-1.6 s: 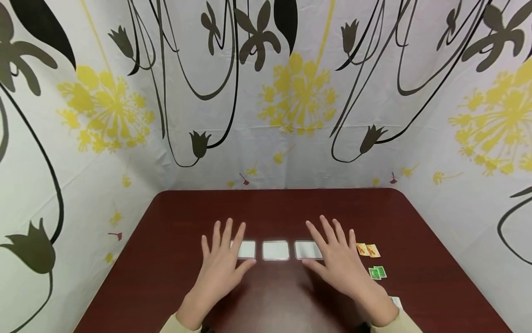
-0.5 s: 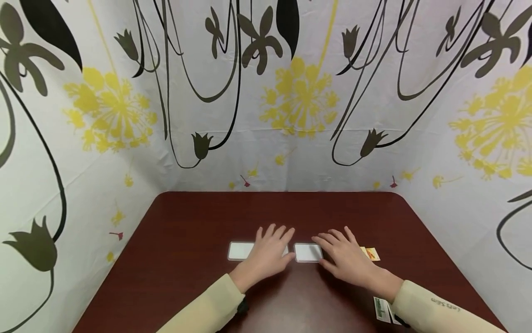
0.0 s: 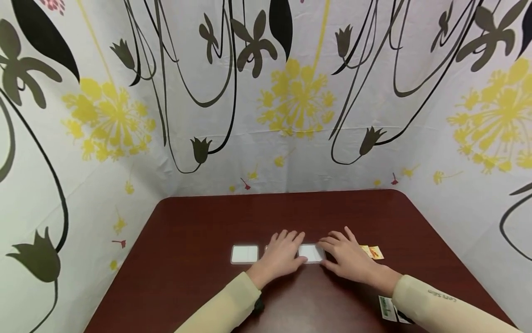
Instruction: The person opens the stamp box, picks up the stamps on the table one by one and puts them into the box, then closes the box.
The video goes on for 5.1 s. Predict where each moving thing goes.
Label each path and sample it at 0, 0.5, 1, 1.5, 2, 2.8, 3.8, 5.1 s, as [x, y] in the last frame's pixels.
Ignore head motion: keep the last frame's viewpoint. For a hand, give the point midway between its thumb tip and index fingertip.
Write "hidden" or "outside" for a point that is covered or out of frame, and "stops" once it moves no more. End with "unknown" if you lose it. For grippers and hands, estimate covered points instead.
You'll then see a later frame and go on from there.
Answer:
clear plastic box lid: [312, 253] [312, 253] [313, 254] [312, 253] [312, 253] [312, 252] [312, 252] [311, 241]
left hand: [310, 245] [314, 252] [315, 256] [314, 257] [313, 260] [312, 259] [312, 256] [308, 245]

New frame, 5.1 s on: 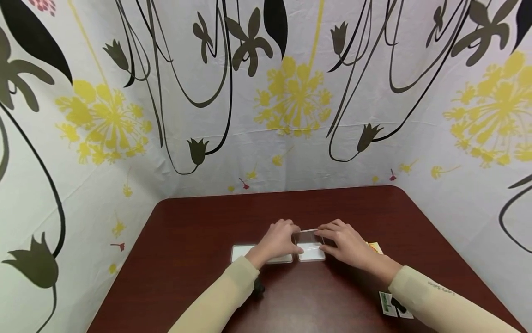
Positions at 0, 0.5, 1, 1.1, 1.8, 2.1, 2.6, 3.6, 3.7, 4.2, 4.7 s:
clear plastic box lid: [310, 240] [308, 230] [307, 223] [307, 222] [304, 218] [304, 221] stops
left hand: [307, 243] [306, 232] [305, 224] [305, 223] stops
right hand: [322, 241] [322, 234] [321, 225] [320, 224] [318, 220] [317, 223] stops

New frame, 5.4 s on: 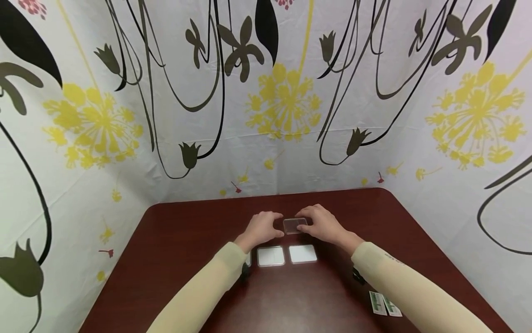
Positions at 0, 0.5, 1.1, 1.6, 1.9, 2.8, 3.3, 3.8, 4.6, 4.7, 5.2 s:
left hand: [288, 225] [281, 234] [270, 247] [270, 256] stops
right hand: [301, 223] [294, 230] [285, 245] [283, 256] stops

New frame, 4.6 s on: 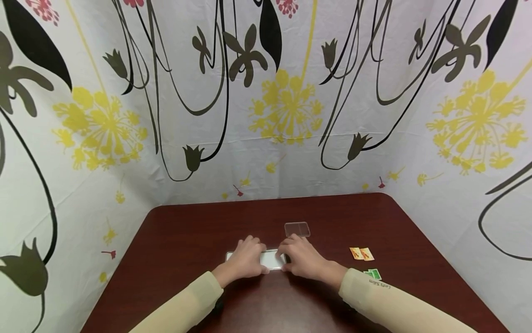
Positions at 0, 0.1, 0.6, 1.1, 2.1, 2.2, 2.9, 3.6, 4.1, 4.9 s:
clear plastic box lid: [272, 259] [272, 259] [271, 258] [271, 254] [271, 237] [270, 234] stops
left hand: [272, 263] [272, 262] [273, 262] [271, 257] [269, 238] [268, 235] stops
right hand: [284, 263] [284, 263] [284, 262] [283, 257] [283, 239] [283, 236] stops

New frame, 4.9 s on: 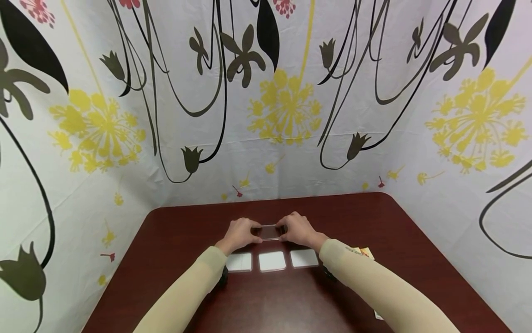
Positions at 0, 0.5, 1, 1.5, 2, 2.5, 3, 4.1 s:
left hand: [267, 234] [267, 232] [263, 228] [252, 235] [240, 246] [240, 257] [240, 261] [241, 264]
right hand: [281, 233] [283, 231] [281, 225] [271, 229] [258, 242] [253, 257] [249, 265] [251, 267]

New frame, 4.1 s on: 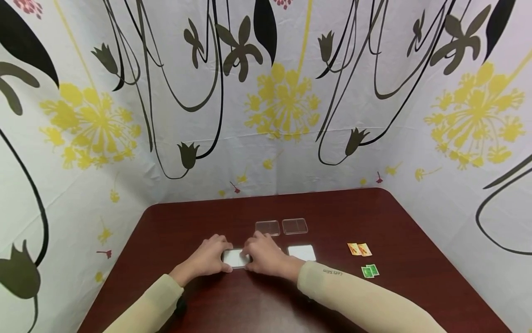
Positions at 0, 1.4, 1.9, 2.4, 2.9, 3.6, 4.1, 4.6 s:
clear plastic box lid: [236, 258] [236, 258] [236, 258] [236, 256] [234, 246] [236, 235] [238, 226] [238, 225]
left hand: [238, 261] [238, 260] [238, 260] [237, 258] [235, 249] [237, 237] [237, 228] [238, 226]
right hand: [248, 263] [249, 263] [248, 262] [247, 259] [246, 251] [249, 238] [250, 229] [250, 226]

